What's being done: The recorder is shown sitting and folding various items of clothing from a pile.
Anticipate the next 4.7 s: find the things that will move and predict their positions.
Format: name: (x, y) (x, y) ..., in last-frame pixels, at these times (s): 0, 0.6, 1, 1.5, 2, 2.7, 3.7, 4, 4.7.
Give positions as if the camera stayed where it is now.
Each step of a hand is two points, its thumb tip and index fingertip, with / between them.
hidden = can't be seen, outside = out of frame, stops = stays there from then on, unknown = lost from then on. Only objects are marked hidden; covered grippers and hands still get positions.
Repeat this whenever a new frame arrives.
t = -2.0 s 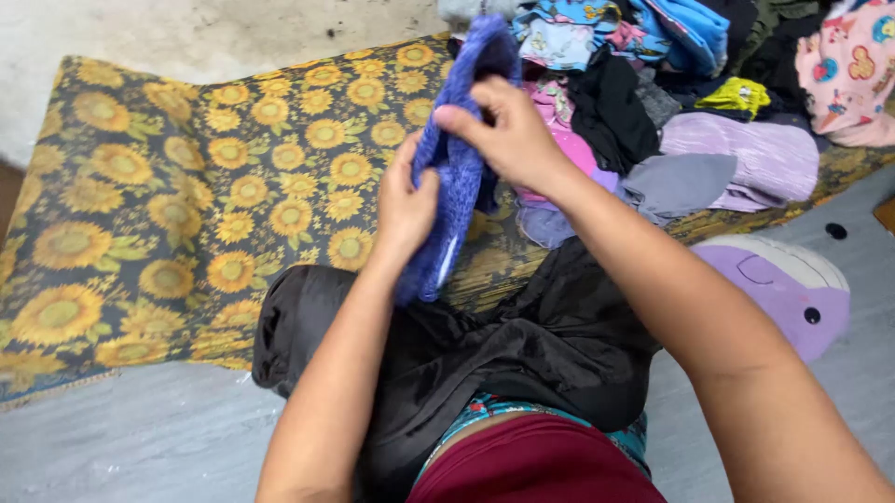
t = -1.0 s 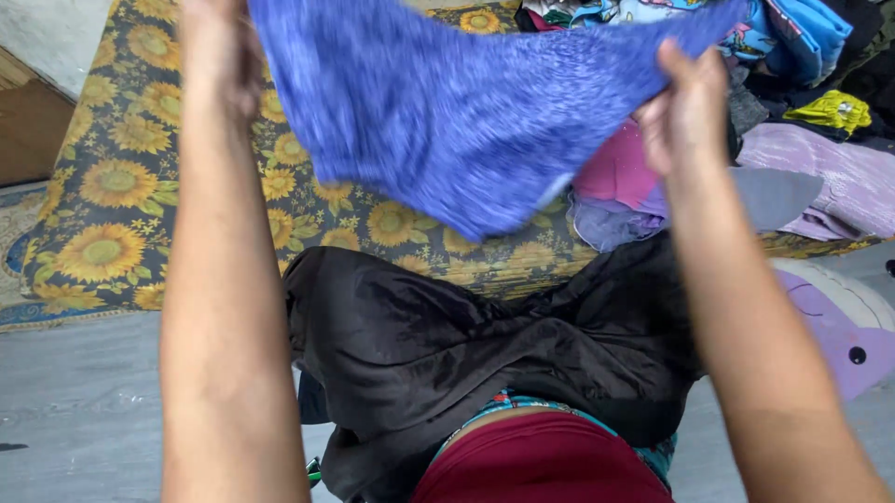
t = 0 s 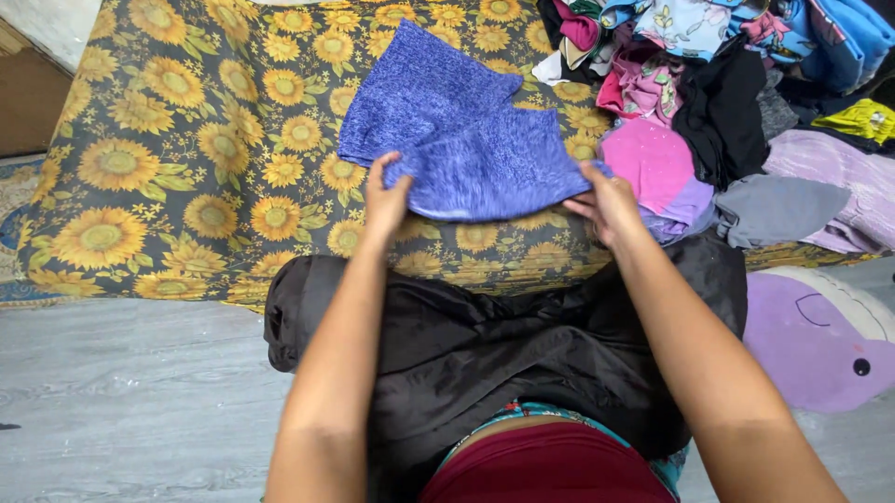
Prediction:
blue heathered shorts: (454, 140) (443, 197) (450, 135) (431, 146) (439, 146) (444, 149) (461, 160) (456, 170) (486, 159)
left hand: (410, 178)/(396, 159) (408, 282)/(411, 257) (371, 193)/(375, 198) (394, 212)/(346, 198) (386, 202)/(376, 209) (404, 190)/(405, 187) (438, 206)/(416, 200) (438, 218)/(420, 211) (443, 176)/(411, 147)
right hand: (583, 167)/(573, 168) (636, 178)/(628, 181) (520, 20)/(520, 31) (477, 192)/(478, 166) (417, 253)/(408, 211) (462, 242)/(441, 229) (466, 253)/(457, 206) (514, 229)/(480, 201) (519, 150)/(525, 127)

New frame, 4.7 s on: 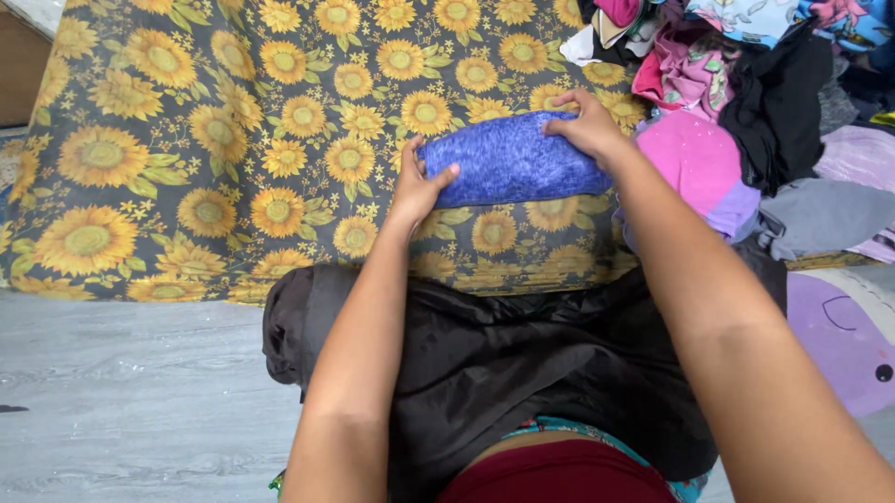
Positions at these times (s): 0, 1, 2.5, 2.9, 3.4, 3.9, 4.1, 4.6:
blue heathered shorts: (512, 159) (510, 153) outside outside (321, 9) stops
gray shorts with logo: (828, 218) (828, 218) (828, 218) (828, 218) (828, 218) (828, 218) (828, 218) (812, 205)
left hand: (457, 168)/(422, 135) (472, 157)/(459, 159) (286, 119)/(250, 118) (304, 113)/(263, 107) (378, 108)/(350, 97) (483, 130)/(467, 110) (519, 192)/(510, 167) (506, 215)/(504, 191)
right hand: (542, 140)/(548, 112) (534, 165)/(543, 132) outside (365, 27)/(365, 39) (438, 118)/(443, 110) (705, 102)/(706, 93) (779, 150)/(794, 140) (744, 214)/(773, 177)

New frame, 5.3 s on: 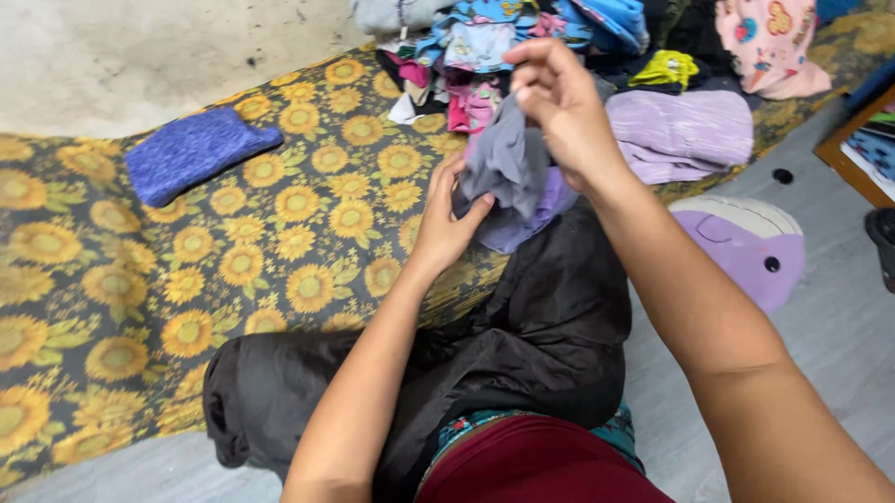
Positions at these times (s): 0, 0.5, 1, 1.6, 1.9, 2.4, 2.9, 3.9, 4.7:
gray shorts with logo: (503, 165) (424, 204) (424, 246) (420, 182) (359, 218) (365, 221) (370, 245) (379, 246) (400, 223)
left hand: (491, 197)/(467, 160) (351, 216)/(347, 210) (391, 198)/(378, 193) (327, 263)/(318, 252) (246, 239)/(219, 209) (314, 305)/(313, 292) (357, 314)/(351, 316) (317, 300)/(292, 280) (432, 247)/(430, 212)
right hand: (517, 95)/(513, 62) (500, 91)/(490, 70) (386, 202)/(382, 180) (450, 107)/(457, 80) (429, 100)/(419, 92) (465, 176)/(453, 176) (391, 288)/(379, 264) (355, 370)/(343, 353) (466, 261)/(466, 255)

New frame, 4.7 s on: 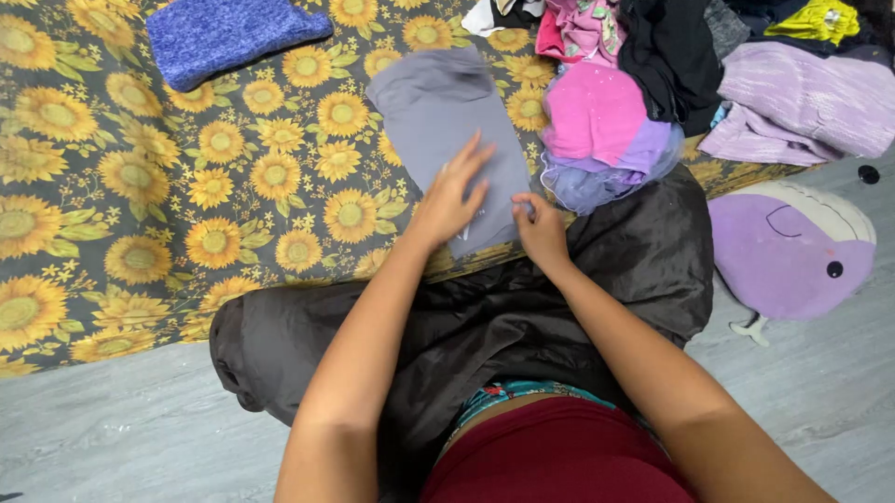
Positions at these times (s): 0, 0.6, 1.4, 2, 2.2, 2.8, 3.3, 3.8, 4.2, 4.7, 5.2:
gray shorts with logo: (447, 147) (459, 148) (449, 163) (446, 161) (444, 169) (453, 191) (437, 179) (425, 182) (366, 150) (274, 67) outside
left hand: (484, 187)/(492, 145) (454, 240)/(469, 212) (437, 221)/(400, 181) (443, 239)/(436, 195) (453, 266)/(441, 206) (391, 181)/(393, 178) (421, 199)/(382, 173) (400, 177)/(384, 171) (332, 134)/(320, 123) (271, 130)/(191, 117) (273, 118)/(202, 102)
right hand: (515, 207)/(516, 200) (541, 226)/(513, 193) (501, 187)/(509, 177) (496, 225)/(475, 196) (518, 208)/(490, 193) (473, 145)/(466, 140) (469, 144)/(480, 109) (465, 160)/(471, 148) (433, 132)/(417, 145) (325, 47)/(319, 53) outside

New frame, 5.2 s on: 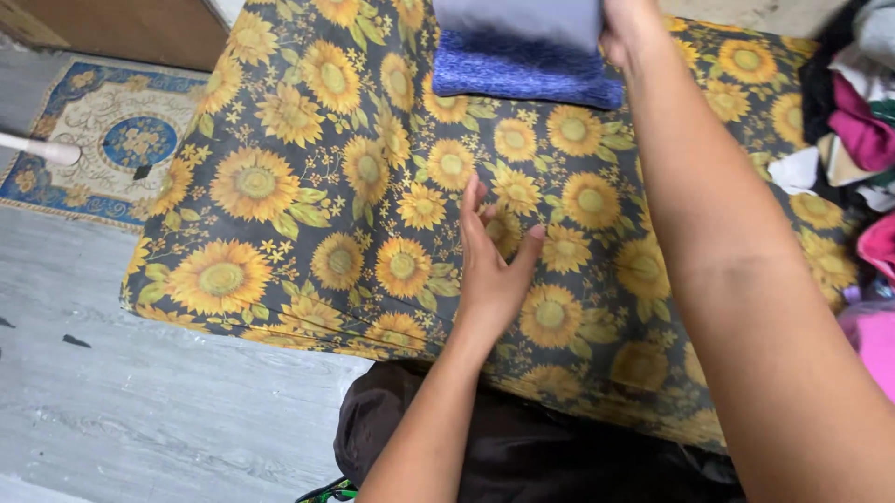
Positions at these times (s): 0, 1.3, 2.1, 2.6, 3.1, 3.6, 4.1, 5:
gray shorts with logo: (517, 20) (503, 51) stops
left hand: (540, 230)/(473, 174) (610, 286)/(574, 225) (647, 380)/(653, 334) (713, 396)/(727, 344) outside outside unknown

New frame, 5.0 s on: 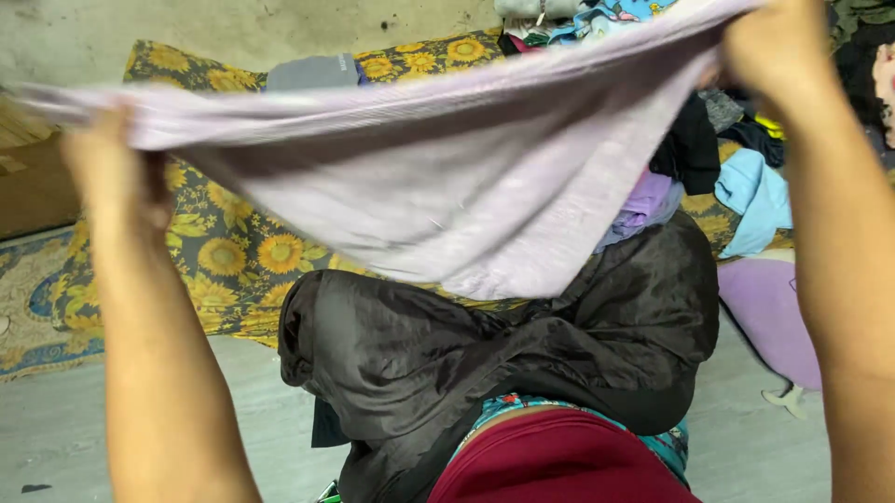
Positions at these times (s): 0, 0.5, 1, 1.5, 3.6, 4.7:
lilac sleeveless dress: (447, 161) (440, 160) (427, 158) (457, 226) (434, 141) (481, 282)

